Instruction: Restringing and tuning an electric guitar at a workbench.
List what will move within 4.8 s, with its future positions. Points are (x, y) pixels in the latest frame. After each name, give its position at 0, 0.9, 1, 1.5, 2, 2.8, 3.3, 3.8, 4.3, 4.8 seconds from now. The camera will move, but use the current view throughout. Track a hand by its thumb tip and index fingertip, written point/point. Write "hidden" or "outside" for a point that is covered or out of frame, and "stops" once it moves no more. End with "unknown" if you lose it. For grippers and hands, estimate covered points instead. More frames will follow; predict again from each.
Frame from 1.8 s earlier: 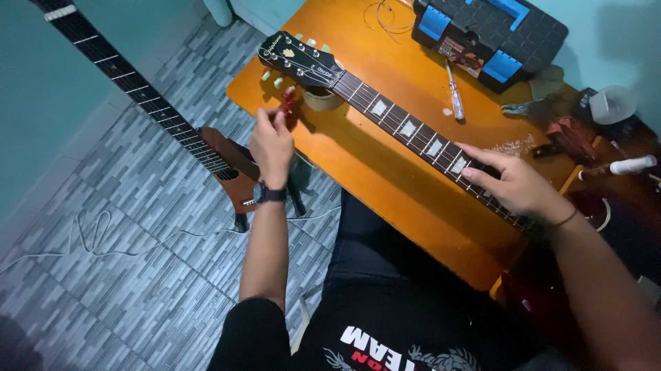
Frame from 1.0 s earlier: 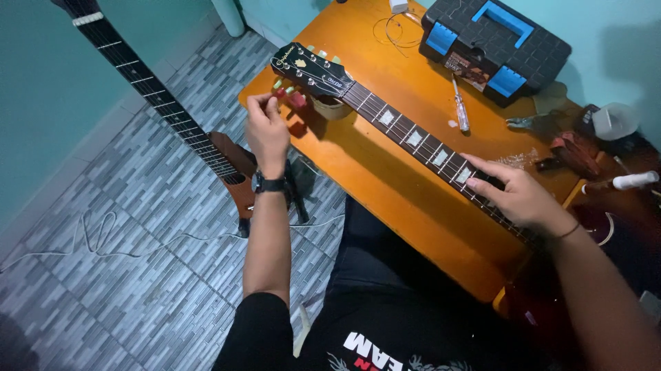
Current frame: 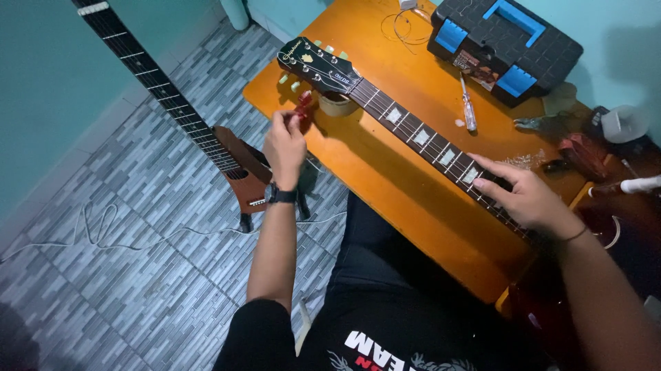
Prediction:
red plastic string winder: (303, 104) (297, 102) (294, 94) (273, 106) (283, 92) (291, 95) (288, 89) (290, 94) (291, 93) (288, 87)
left hand: (293, 116)/(294, 117) (281, 107)/(284, 102) (275, 96)/(278, 90) (276, 103)/(274, 98) (284, 90)/(283, 83) (291, 108)/(286, 110) (283, 94)/(285, 93) (281, 99)/(278, 103) (292, 103)/(293, 105) (276, 87)/(277, 89)
right hand: (481, 184)/(471, 153) (348, 102)/(323, 79) (340, 105)/(321, 80) (338, 102)/(321, 78) (338, 98)/(321, 79) (342, 103)/(321, 82) (337, 97)/(327, 79) (340, 97)/(327, 79) (339, 96)/(328, 79) (344, 99)/(329, 80)

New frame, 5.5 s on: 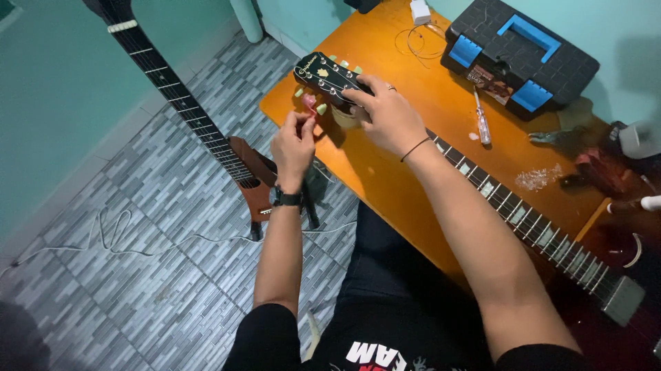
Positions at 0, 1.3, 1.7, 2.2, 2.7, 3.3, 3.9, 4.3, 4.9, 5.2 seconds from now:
red plastic string winder: (310, 104) (306, 105) (311, 108) (311, 108) (310, 106) (308, 104) (308, 108) (278, 107) (291, 99) (293, 101)
left hand: (313, 118)/(311, 121) (294, 106)/(292, 111) (309, 121)/(304, 125) (310, 123)/(310, 127) (308, 121)/(306, 126) (299, 113)/(298, 116) (310, 120)/(310, 117) (276, 113)/(281, 117) (288, 103)/(296, 114) (283, 103)/(290, 111)
right hand: (356, 111)/(347, 96) (355, 110)/(349, 96) (355, 107)/(351, 96) (359, 100)/(360, 97) stops

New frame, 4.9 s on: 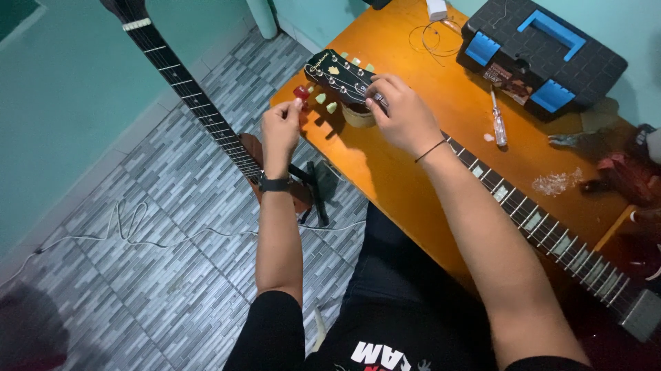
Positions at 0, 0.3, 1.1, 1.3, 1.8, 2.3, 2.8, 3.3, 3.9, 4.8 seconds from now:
left hand: (298, 100)/(306, 111) (293, 100)/(300, 108) (309, 101)/(311, 106) (299, 104)/(298, 109) (297, 101)/(296, 108) (300, 103)/(299, 106) (291, 95)/(291, 100) (292, 90)/(288, 91) (291, 79)/(291, 79) (290, 87)/(288, 92)

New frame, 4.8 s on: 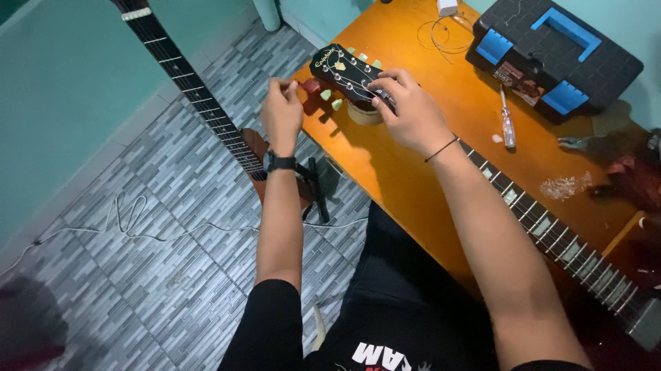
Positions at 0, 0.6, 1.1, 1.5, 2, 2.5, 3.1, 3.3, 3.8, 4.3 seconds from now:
red plastic string winder: (308, 87) (309, 83) (310, 85) (309, 89) (312, 92) (307, 89) (310, 98) (309, 91) (283, 93) (390, 75)
left hand: (294, 83)/(292, 88) (299, 78)/(301, 79) (297, 79)/(297, 81) (297, 89)/(294, 91) (305, 102)/(303, 104) (292, 87)/(292, 82) (314, 109)/(306, 108) (298, 94)/(299, 93) (270, 98)/(270, 86) (375, 87)/(379, 91)
right hand: (375, 100)/(372, 90) (374, 100)/(371, 91) (374, 102)/(371, 89) (374, 101)/(371, 90) (374, 101)/(371, 90) (374, 102)/(371, 88) (374, 101)/(371, 89) (374, 102)/(371, 90) (373, 100)/(371, 88) (364, 87)/(354, 70)

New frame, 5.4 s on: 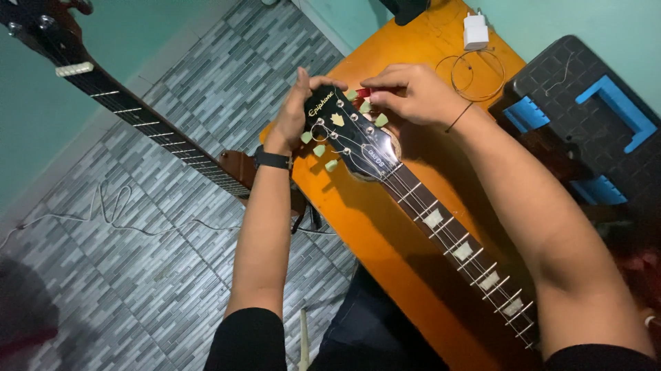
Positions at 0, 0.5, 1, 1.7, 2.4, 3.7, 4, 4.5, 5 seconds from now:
red plastic string winder: (365, 95) (359, 94) (353, 89) (353, 88) (365, 98) (354, 84) (363, 95) (364, 98) (358, 94)
left hand: (301, 70)/(345, 89) (305, 69)/(341, 88) (306, 69)/(334, 89) (319, 86)/(329, 91) (321, 86)/(325, 91) (322, 102)/(322, 90) (330, 99)/(324, 93) (333, 101)/(326, 94) (335, 101)/(324, 92)
right hand: (372, 98)/(362, 84) (376, 105)/(363, 91) (347, 72)/(345, 67) (351, 69)/(349, 70) (388, 91)/(377, 93) (354, 58)/(351, 58) (385, 86)/(377, 90) (383, 89)/(375, 94) (376, 76)/(370, 88)

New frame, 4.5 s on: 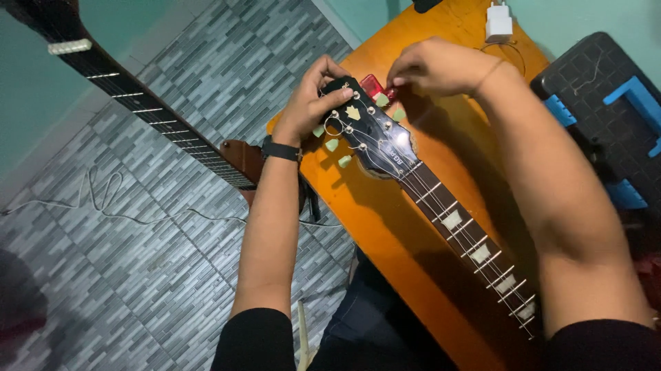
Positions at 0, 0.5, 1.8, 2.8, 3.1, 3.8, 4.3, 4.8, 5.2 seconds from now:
red plastic string winder: (378, 89) (372, 84) (370, 80) (366, 76) (376, 85) (365, 78) (368, 76) (400, 66) (393, 86)
left hand: (350, 91)/(341, 83) (351, 92)/(338, 81) (350, 91)/(340, 81) (350, 91)/(340, 82) (349, 91)/(338, 81) (349, 90)/(339, 80) (350, 90)/(340, 81) (350, 85)/(361, 72) (348, 79)/(361, 77)
right hand: (400, 80)/(390, 84) (392, 65)/(384, 78) (381, 71)/(378, 73) (363, 52)/(363, 51) (396, 76)/(394, 77) (367, 61)/(366, 68) (374, 48)/(374, 53) (417, 65)/(411, 61) (404, 74)/(400, 84)

